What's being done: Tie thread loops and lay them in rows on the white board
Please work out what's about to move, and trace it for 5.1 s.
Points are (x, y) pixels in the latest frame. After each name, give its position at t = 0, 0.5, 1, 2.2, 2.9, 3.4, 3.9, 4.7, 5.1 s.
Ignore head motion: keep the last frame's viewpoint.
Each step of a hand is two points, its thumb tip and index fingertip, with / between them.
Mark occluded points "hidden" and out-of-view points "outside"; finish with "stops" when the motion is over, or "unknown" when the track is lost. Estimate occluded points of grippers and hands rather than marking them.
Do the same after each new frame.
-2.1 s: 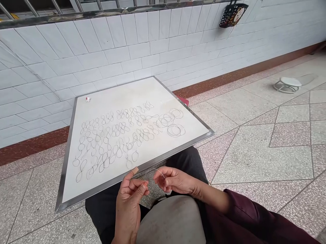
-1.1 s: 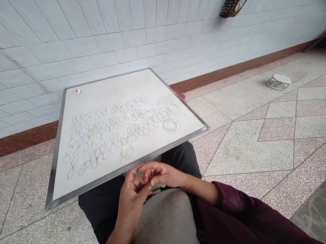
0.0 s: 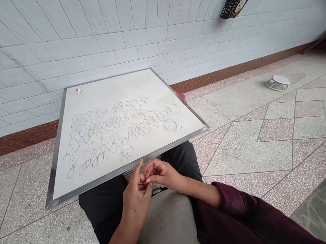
thin thread loop: (147, 180) (149, 180) (150, 179) (148, 177) (143, 174) (141, 168) (142, 170) (139, 168) (142, 168)
left hand: (151, 181)/(140, 160) (149, 179)/(137, 160) (150, 179)/(141, 161) (147, 176)/(136, 162) (144, 172)/(129, 158) (141, 169)/(131, 157) (143, 172)/(130, 158) (139, 170)/(131, 158) (143, 169)/(131, 158)
right hand: (147, 183)/(146, 172) (150, 179)/(142, 171) (150, 180)/(148, 171) (148, 179)/(148, 174) (145, 175)/(145, 174) (142, 169)/(143, 170) stops

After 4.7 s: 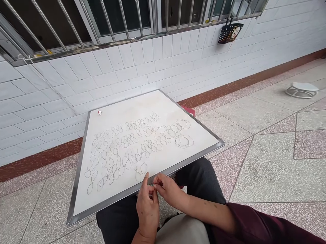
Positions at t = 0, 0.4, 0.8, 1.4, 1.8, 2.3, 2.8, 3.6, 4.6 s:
thin thread loop: (154, 185) (158, 185) (158, 187) (161, 188) (162, 190) (162, 191) (163, 189) (163, 186) (162, 176)
left hand: (155, 187)/(146, 173) (159, 186)/(146, 174) (158, 187)/(146, 176) (161, 189)/(149, 177) (163, 191)/(151, 177) (164, 194)/(152, 178) (164, 193)/(155, 177) (163, 193)/(153, 176) (159, 184)/(153, 175)
right hand: (158, 187)/(156, 186) (158, 186)/(158, 183) (158, 195)/(156, 184) (161, 190)/(156, 182) (162, 193)/(159, 186) (163, 194)/(161, 190) (164, 189)/(163, 186) (163, 184)/(164, 181) (164, 176)/(164, 177)

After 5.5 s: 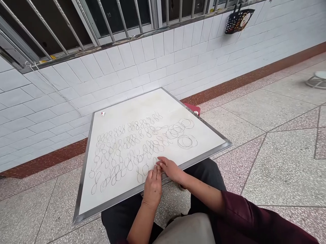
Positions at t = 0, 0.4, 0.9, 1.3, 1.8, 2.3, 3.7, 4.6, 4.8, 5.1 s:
thin thread loop: hidden hidden hidden hidden (185, 140) (189, 138) (193, 140) (177, 145) (173, 150) (174, 164)
round coil of thread: (187, 142) (187, 142) (187, 142) (187, 142) (186, 140) (188, 138) (194, 139) (198, 133) (195, 138) (194, 139)
left hand: (156, 177)/(161, 165) (160, 171)/(161, 163) (138, 178)/(134, 171) (150, 180)/(150, 178) (165, 185)/(169, 183) (191, 175)/(197, 175) (186, 141)/(181, 135) (172, 149)/(170, 146) (166, 155)/(164, 152) (166, 163)/(164, 158)
right hand: (160, 163)/(156, 158) (164, 161)/(160, 159) (178, 167)/(175, 168) (192, 146)/(189, 145) (193, 143)/(190, 144) (200, 133)/(200, 134) (204, 138)/(202, 139) (202, 139)/(198, 140) (198, 145)/(195, 145) (176, 150)/(172, 148)

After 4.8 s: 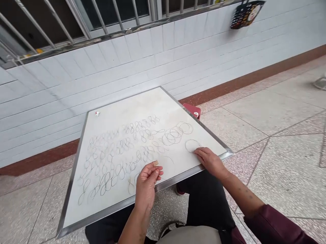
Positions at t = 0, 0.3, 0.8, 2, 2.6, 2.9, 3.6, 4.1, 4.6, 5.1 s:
thin thread loop: (167, 163) (167, 180) (151, 184) (148, 207) (146, 208) (146, 203) (143, 207) (150, 210) (146, 208) (142, 208)
left hand: (159, 168)/(158, 163) (157, 180)/(157, 171) (143, 187)/(144, 179) (147, 212)/(148, 196) (148, 213)/(147, 201) (144, 210)/(142, 192) (139, 211)/(131, 186) (150, 211)/(142, 187) (149, 213)/(135, 183) (148, 216)/(134, 185)
right hand: (196, 155)/(193, 154) (171, 163)/(166, 159) (157, 181)/(153, 181) (150, 205)/(145, 203) (149, 209)/(146, 211) (148, 199)/(146, 192) (157, 206)/(140, 196) (151, 215)/(138, 192) (146, 217)/(142, 193) (141, 220)/(145, 199)

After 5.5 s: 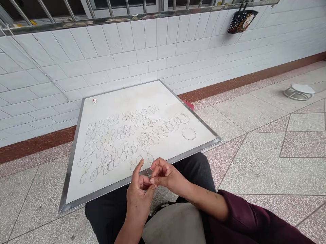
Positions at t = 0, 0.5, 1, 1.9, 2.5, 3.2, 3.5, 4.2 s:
thin thread loop: (150, 176) (149, 172) (149, 172) (151, 172) (150, 180) (150, 183) (150, 184) (151, 186)
left hand: (156, 179)/(142, 160) (153, 171)/(138, 158) (154, 173)/(141, 160) (155, 173)/(144, 162) (152, 181)/(139, 167) (155, 185)/(144, 168) (154, 186)/(144, 169) (149, 188)/(144, 172)
right hand: (151, 183)/(152, 171) (146, 174)/(152, 169) (147, 174)/(151, 168) (150, 172)/(149, 164) (154, 172)/(148, 170) (151, 183)/(152, 184) (151, 184)/(153, 185) (152, 181)/(152, 181)

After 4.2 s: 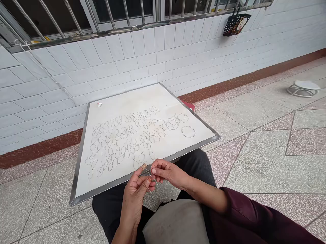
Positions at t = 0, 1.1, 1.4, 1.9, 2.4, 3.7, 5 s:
right hand: (152, 171)/(152, 172) (149, 178)/(151, 177) (149, 177)/(151, 176) (150, 181)/(150, 179) (148, 180)/(150, 180) (147, 174)/(149, 173) (152, 175)/(150, 175)

